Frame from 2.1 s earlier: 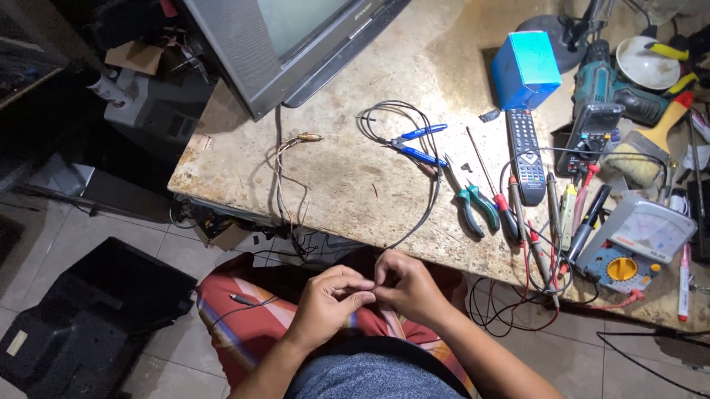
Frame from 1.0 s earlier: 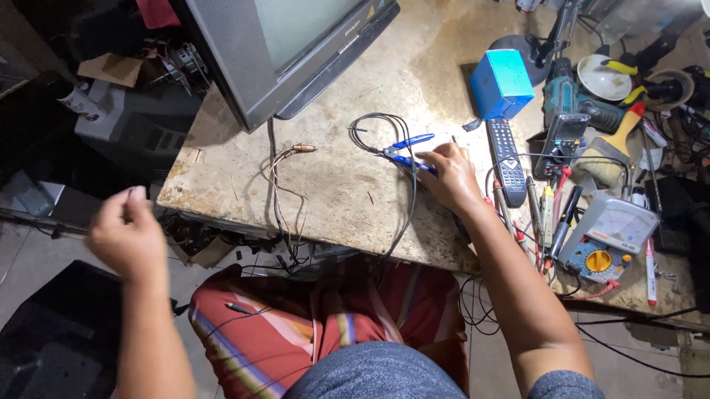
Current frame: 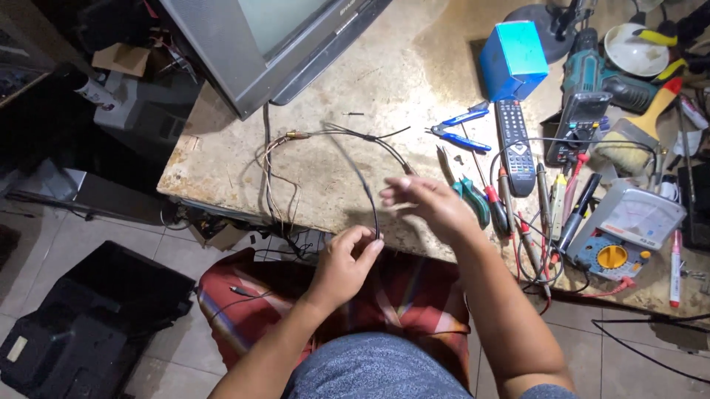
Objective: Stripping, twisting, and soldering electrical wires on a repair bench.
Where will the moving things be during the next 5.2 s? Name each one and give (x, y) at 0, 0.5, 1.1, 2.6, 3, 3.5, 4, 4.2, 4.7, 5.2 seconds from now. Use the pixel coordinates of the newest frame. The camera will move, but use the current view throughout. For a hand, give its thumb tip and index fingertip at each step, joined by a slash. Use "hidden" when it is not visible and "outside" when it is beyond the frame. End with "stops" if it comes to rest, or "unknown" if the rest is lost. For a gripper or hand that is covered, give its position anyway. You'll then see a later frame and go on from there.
black cable with RCA plug: (338, 139) (324, 155) (332, 150) (338, 167) (342, 165) (393, 152) (339, 153) (335, 157) (335, 165) (342, 216)
scrap of black electrical tape: hidden hidden hidden hidden hidden (404, 227) hidden hidden hidden (428, 183)
left hand: (381, 242)/(377, 236) (351, 245)/(352, 235) (361, 233)/(361, 239) (365, 255)/(363, 250) (372, 263)/(374, 250) (362, 244)/(362, 236) (357, 249)/(348, 248) (348, 254)/(340, 240) (332, 264)/(330, 255) (355, 305)/(356, 298)
right hand: (400, 182)/(388, 180) (367, 245)/(367, 221) (365, 247)/(369, 233) (357, 271)/(357, 256) (374, 257)/(380, 265) (401, 230)/(406, 229) (426, 204)/(427, 204) (446, 190)/(454, 193) (424, 154)/(431, 145) (338, 210)/(337, 207)

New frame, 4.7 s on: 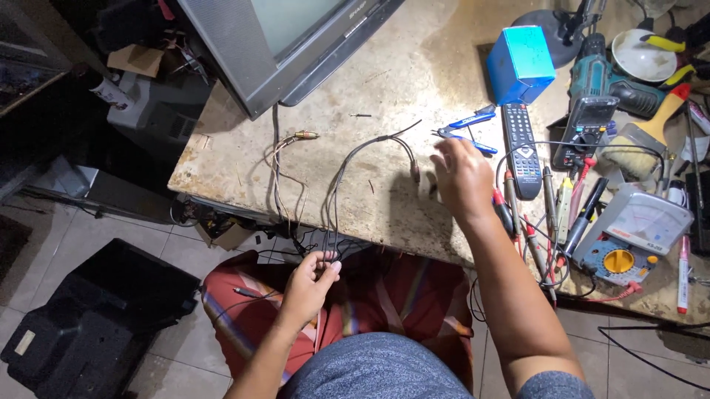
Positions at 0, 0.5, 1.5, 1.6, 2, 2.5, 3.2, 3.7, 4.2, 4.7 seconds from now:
black cable with RCA plug: (342, 166) (349, 216) (377, 230) (377, 232) (377, 240) (376, 238) (378, 243) (377, 250) (380, 264) (372, 254)
left hand: (337, 264)/(335, 256) (359, 305)/(360, 299) (378, 238)/(377, 220) (377, 240)/(375, 222) (373, 244)/(366, 226) (367, 232)/(371, 236) (375, 244)/(372, 243) (374, 251)/(375, 249) (370, 260)/(375, 260) (355, 249)/(358, 246)
right hand: (430, 156)/(437, 148) (344, 210)/(343, 207) (385, 238)/(380, 235) (383, 239)/(379, 235) (383, 238)/(381, 229) (388, 238)/(379, 243) (390, 239)/(381, 247) (385, 248)/(383, 251) (374, 254)/(376, 264) (389, 252)/(374, 241)

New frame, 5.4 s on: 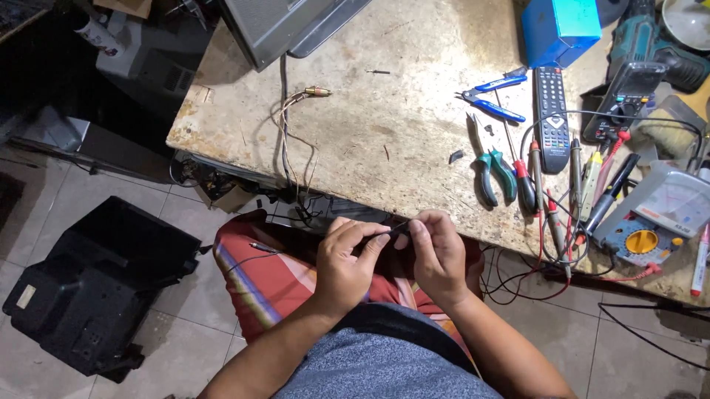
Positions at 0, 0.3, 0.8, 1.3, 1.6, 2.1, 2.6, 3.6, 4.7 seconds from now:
black cable with RCA plug: (395, 231) (398, 240) (392, 228) (393, 235) (354, 215) (339, 220) (285, 233) (108, 302) (90, 271)
scrap of black electrical tape: hidden hidden hidden (400, 231) (451, 198) (454, 177) (457, 160) hidden hidden
left hand: (386, 232)/(389, 229) (392, 241)/(395, 241) (388, 232)/(386, 222) (380, 246)/(386, 240) (350, 221)/(354, 220) (331, 228)/(335, 220) (278, 241)/(281, 231) (115, 314)/(97, 304) (90, 279)/(86, 254)
right hand: (411, 225)/(406, 224) (398, 226)/(392, 229) (400, 230)/(400, 226) (423, 224)/(418, 228) (473, 193)/(473, 193) (486, 142)/(483, 143) (467, 163)/(465, 147) (256, 103)/(268, 102) (480, 19)/(489, 15)

